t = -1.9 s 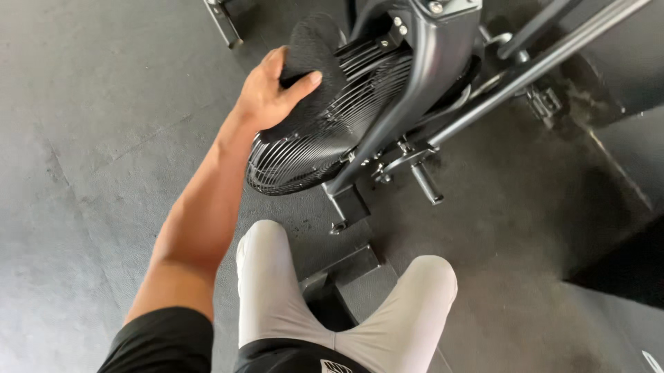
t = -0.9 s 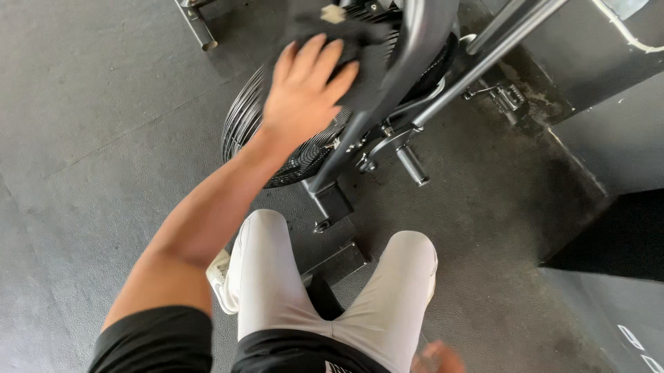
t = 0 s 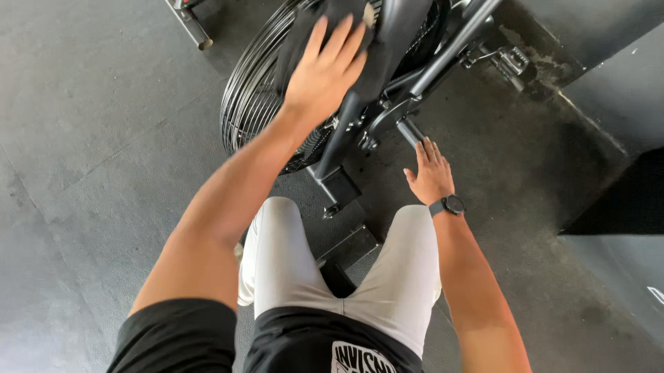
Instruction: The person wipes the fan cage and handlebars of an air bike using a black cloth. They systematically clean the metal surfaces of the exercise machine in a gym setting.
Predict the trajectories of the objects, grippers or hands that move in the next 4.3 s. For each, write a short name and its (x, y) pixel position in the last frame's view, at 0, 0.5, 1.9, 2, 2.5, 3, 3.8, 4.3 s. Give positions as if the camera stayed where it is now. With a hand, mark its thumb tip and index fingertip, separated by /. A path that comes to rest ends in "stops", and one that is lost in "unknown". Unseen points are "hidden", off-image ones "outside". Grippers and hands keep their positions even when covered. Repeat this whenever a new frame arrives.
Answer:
black cloth: (330, 50) (328, 47) (346, 40) (343, 46) (334, 61) (279, 136) (232, 135) outside
left hand: (349, 82)/(363, 63) (346, 64)/(361, 45) (371, 59)/(381, 43) (370, 65)/(384, 45) (364, 86)/(375, 69) (291, 143)/(303, 120) (267, 138)/(225, 108) (374, 32)/outside
right hand: (402, 169)/(416, 139) (415, 164)/(421, 136) (416, 149)/(420, 146) (416, 149)/(421, 146) (412, 146)/(413, 153) (414, 150)/(416, 156) (409, 151)/(421, 158) (412, 149)/(422, 153)

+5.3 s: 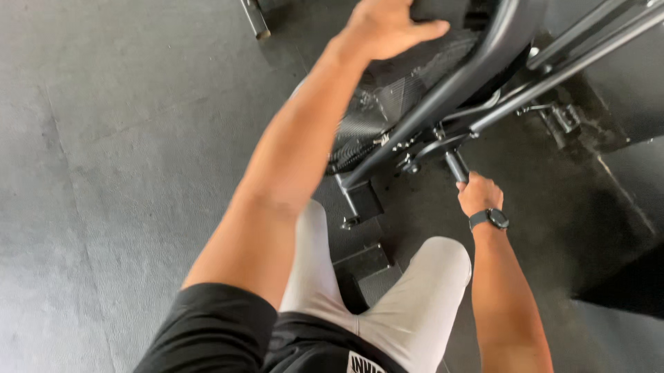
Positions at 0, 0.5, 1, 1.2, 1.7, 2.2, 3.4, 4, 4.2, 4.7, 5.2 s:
black cloth: (415, 26) (267, 114) (316, 110) (339, 108) (412, 68) (339, 151) (372, 143) (469, 98) (413, 137) (470, 109) (545, 7)
left hand: (457, 38)/(427, 3) (284, 92)/(265, 101) unknown

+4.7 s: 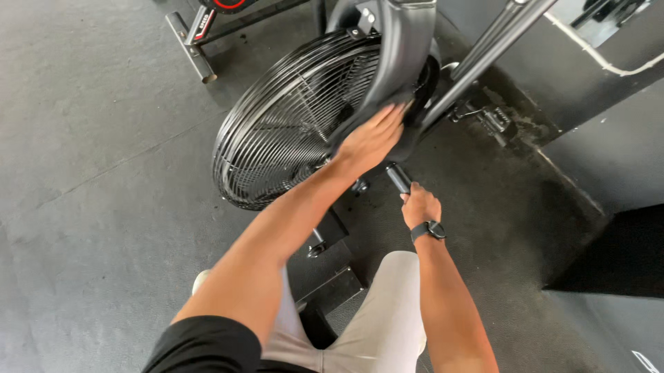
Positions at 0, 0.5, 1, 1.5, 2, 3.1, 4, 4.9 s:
black cloth: (382, 126) (417, 32) (262, 147) (329, 85) (265, 161) (328, 129) (294, 203) (343, 95)
left hand: (409, 131)/(426, 111) (443, 48)/(470, 11) (265, 174)/(287, 148) (344, 116)/(361, 88) (267, 186)/(288, 162) (346, 141)/(358, 118) (310, 206)/(313, 197) (378, 95)/(384, 73)

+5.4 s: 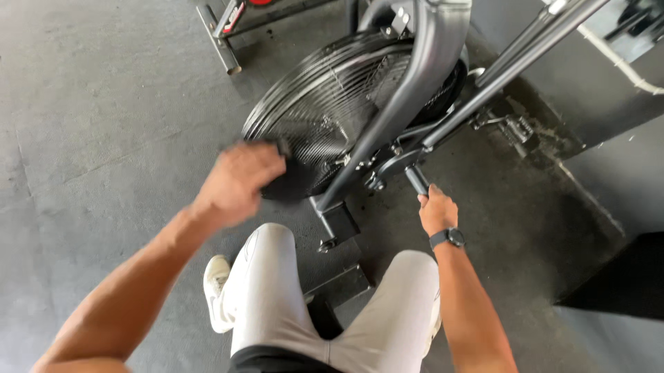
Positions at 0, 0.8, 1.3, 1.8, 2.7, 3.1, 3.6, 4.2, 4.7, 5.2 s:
black cloth: (280, 171) (283, 98) (279, 103) (274, 108) (254, 135) (379, 38) (243, 180) (361, 57) (233, 155) (374, 30)
left hand: (252, 190)/(284, 170) (305, 119)/(273, 91) unknown
right hand: (419, 196)/(428, 193) (346, 270)/(370, 254) (360, 353)/(346, 341) (340, 352)/(360, 310) (414, 193)/(435, 185) (414, 192)/(436, 185) (415, 193)/(435, 189) (419, 194)/(438, 190) (416, 195)/(433, 192) (416, 196)/(432, 192)

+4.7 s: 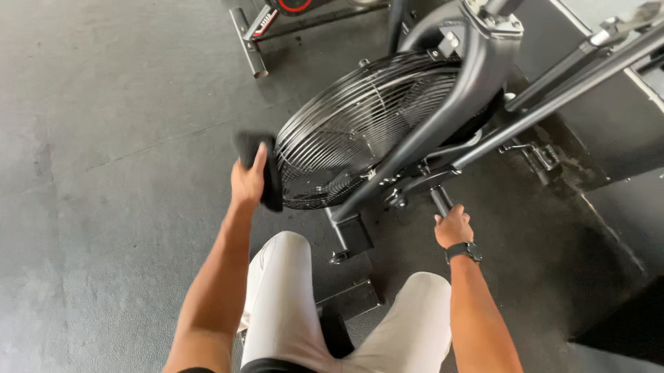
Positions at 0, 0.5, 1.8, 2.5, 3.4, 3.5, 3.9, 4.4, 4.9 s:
black cloth: (262, 166) (418, 58) (270, 174) (332, 151) (325, 190) (308, 204) (326, 213) (329, 210) (314, 168)
left hand: (269, 154)/(270, 160) (446, 87)/(420, 50) (306, 186)/(267, 151) (344, 170)/(367, 155) (345, 204)/(352, 191) (331, 218)/(337, 206) (343, 221)/(347, 214) (339, 218)/(346, 205) (322, 180)/(345, 167)

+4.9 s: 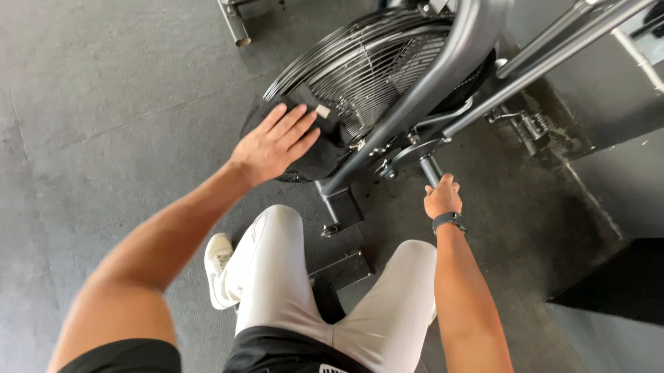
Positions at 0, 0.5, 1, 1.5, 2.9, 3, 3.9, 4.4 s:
black cloth: (296, 135) (284, 181) (314, 185) (288, 170) (271, 122) (245, 145) (264, 86) (254, 117)
left hand: (304, 147)/(327, 133) (296, 190)/(309, 183) (328, 196)/(329, 192) (295, 187)/(314, 179) (299, 135)/(270, 106) (266, 137)/(251, 127) (288, 85)/(277, 85) (265, 118)/(268, 109)
right hand: (429, 187)/(449, 179) (429, 189)/(445, 186) (429, 189)/(444, 185) (424, 187)/(442, 181) (425, 189)/(442, 187) (424, 188)/(439, 191) (429, 189)/(450, 189) (432, 193)/(454, 192)

